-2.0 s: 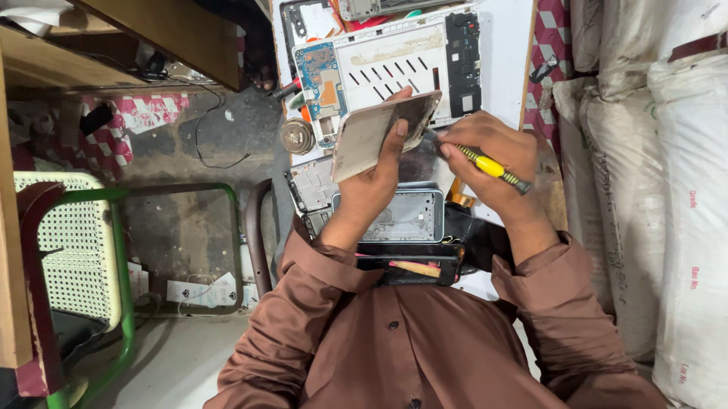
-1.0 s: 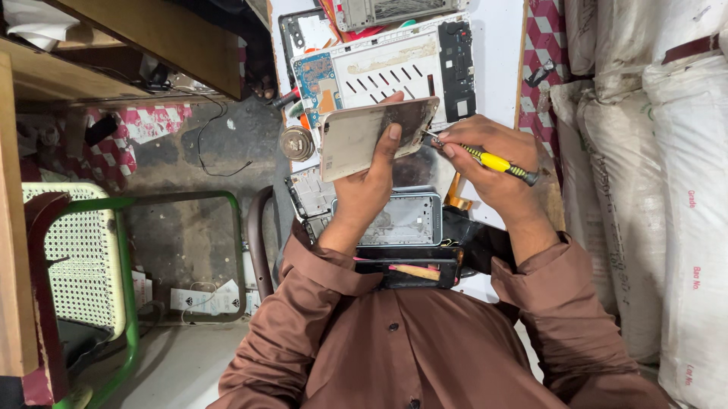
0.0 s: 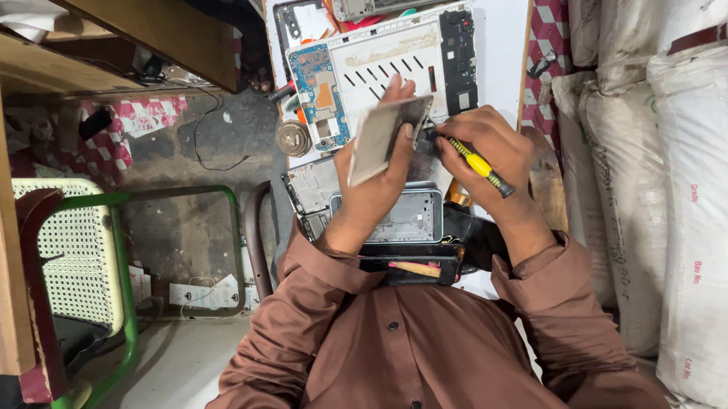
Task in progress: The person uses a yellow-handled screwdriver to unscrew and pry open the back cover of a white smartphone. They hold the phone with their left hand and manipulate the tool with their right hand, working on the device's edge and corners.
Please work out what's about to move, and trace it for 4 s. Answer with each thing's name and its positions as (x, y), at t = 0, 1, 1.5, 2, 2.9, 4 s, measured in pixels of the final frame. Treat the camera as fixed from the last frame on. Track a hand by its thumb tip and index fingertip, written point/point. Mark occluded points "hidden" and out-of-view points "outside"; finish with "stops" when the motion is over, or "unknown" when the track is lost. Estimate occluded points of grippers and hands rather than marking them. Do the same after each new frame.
white and rose-gold smartphone: (388, 136) (401, 141) (400, 141) (405, 146) (427, 148) (439, 136)
left hand: (407, 128)/(403, 90) (413, 129)/(417, 95) (413, 130)/(417, 98) (420, 134)/(425, 99) (424, 150)/(433, 110) (416, 146)/(432, 114)
right hand: (444, 142)/(446, 127) (434, 163)/(438, 153) (450, 142)/(452, 130) (448, 140)/(451, 128) stops

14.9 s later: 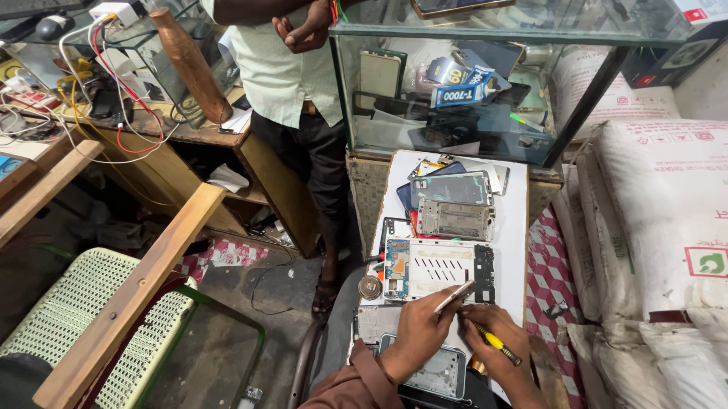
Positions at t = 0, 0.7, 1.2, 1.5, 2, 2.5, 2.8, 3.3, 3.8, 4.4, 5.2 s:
white and rose-gold smartphone: (454, 298) (424, 281) (423, 278) (433, 288) (459, 282) (457, 279) (457, 277) (460, 277) (456, 276) (457, 289) (457, 281)
yellow-handled screwdriver: (494, 341) (512, 343) (495, 338) (488, 328) (485, 325) (481, 331) stops
left hand: (458, 303)/(461, 286) (441, 285)/(440, 276) (438, 285)/(438, 283) (446, 290)/(444, 278) (447, 295)/(451, 278) (446, 292)/(446, 283) (447, 291)/(444, 284) (447, 291)/(445, 286) (449, 293)/(446, 287) (449, 297)/(450, 292) (450, 295)/(444, 286)
right hand: (467, 324)/(469, 314) (484, 313)/(483, 303) (465, 315)/(469, 306) (461, 308)/(465, 300) (464, 308)/(467, 299) (459, 312)/(462, 304) stops

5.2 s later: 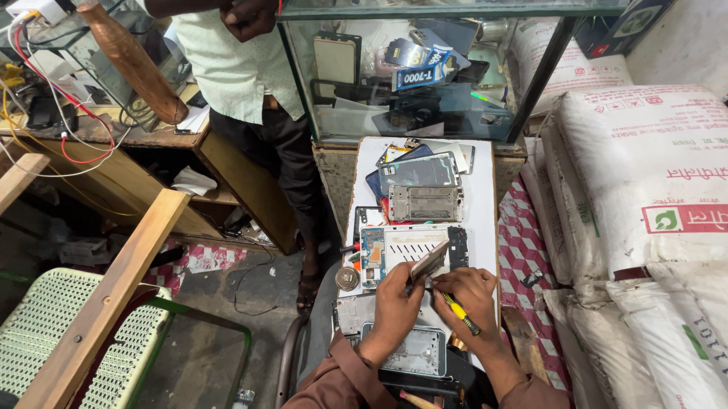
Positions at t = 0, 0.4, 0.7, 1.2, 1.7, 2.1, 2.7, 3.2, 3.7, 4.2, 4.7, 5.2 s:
white and rose-gold smartphone: (429, 264) (429, 263) (411, 267) (412, 272) (409, 270) (436, 309) (443, 296) (416, 287) (395, 276) (403, 280) stops
yellow-handled screwdriver: (457, 310) (456, 312) (467, 308) (481, 308) (492, 301) (485, 304) (489, 302) (481, 304) (483, 302) (471, 315) (459, 310) (463, 311)
left hand: (423, 277)/(416, 269) (423, 277)/(417, 270) (418, 272)/(419, 263) (420, 273)/(423, 266) (422, 274)/(424, 263) (444, 298)/(451, 273) (448, 308)/(457, 273) (431, 284)/(433, 280) (412, 275)/(411, 268) (419, 279)/(419, 270) (417, 279)/(415, 257) (418, 278)/(419, 252)
right hand: (435, 296)/(438, 286) (434, 297)/(437, 288) (443, 289)/(445, 279) (453, 295)/(456, 272) (472, 284)/(465, 263) (468, 283)/(463, 266) (470, 279)/(469, 268) (463, 279)/(460, 266) (470, 280)/(467, 261) (451, 292)/(449, 277) (437, 294)/(437, 284) (440, 294)/(442, 286)

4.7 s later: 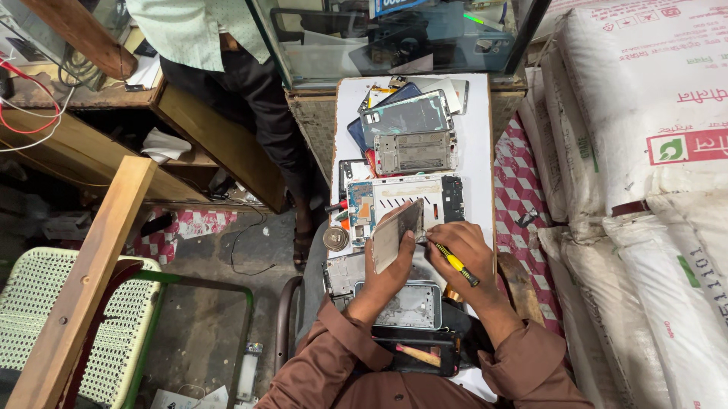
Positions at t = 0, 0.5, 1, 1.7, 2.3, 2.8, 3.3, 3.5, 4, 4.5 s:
white and rose-gold smartphone: (396, 234) (396, 239) (401, 234) (399, 233) (410, 216) (404, 216) (405, 218) (402, 216) (407, 221) (413, 222)
left hand: (409, 233)/(407, 209) (410, 231)/(409, 203) (413, 230)/(406, 201) (409, 232)/(404, 217) (419, 234)/(415, 224) (416, 232)/(410, 237) (416, 232)/(408, 240) (413, 233)/(406, 236) (412, 233)/(409, 229) (415, 233)/(414, 227)
right hand: (431, 247)/(431, 237) (435, 247)/(436, 238) (434, 246)/(436, 238) (431, 251)/(432, 242) (430, 252)/(432, 243) (429, 248)/(434, 242) (427, 256)/(430, 249) stops

